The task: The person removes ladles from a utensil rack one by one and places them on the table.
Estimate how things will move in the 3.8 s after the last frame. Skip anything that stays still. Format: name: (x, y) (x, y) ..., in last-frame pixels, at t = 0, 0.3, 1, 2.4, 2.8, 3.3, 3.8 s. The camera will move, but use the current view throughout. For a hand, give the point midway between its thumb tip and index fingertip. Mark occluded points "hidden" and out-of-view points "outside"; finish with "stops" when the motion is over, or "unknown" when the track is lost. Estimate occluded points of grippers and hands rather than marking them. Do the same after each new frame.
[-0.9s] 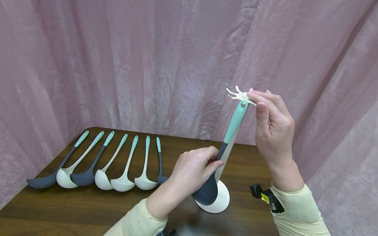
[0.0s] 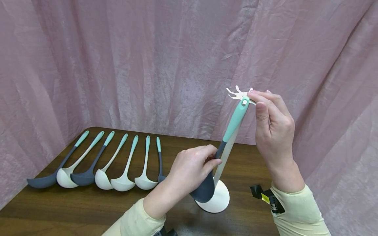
dark gray ladle with mint handle: (221, 149) (220, 148) (219, 147) (208, 139) (205, 138) (202, 136) (201, 136)
left hand: (217, 161) (216, 160) (215, 160) (207, 153) (205, 151) (202, 149) (201, 148)

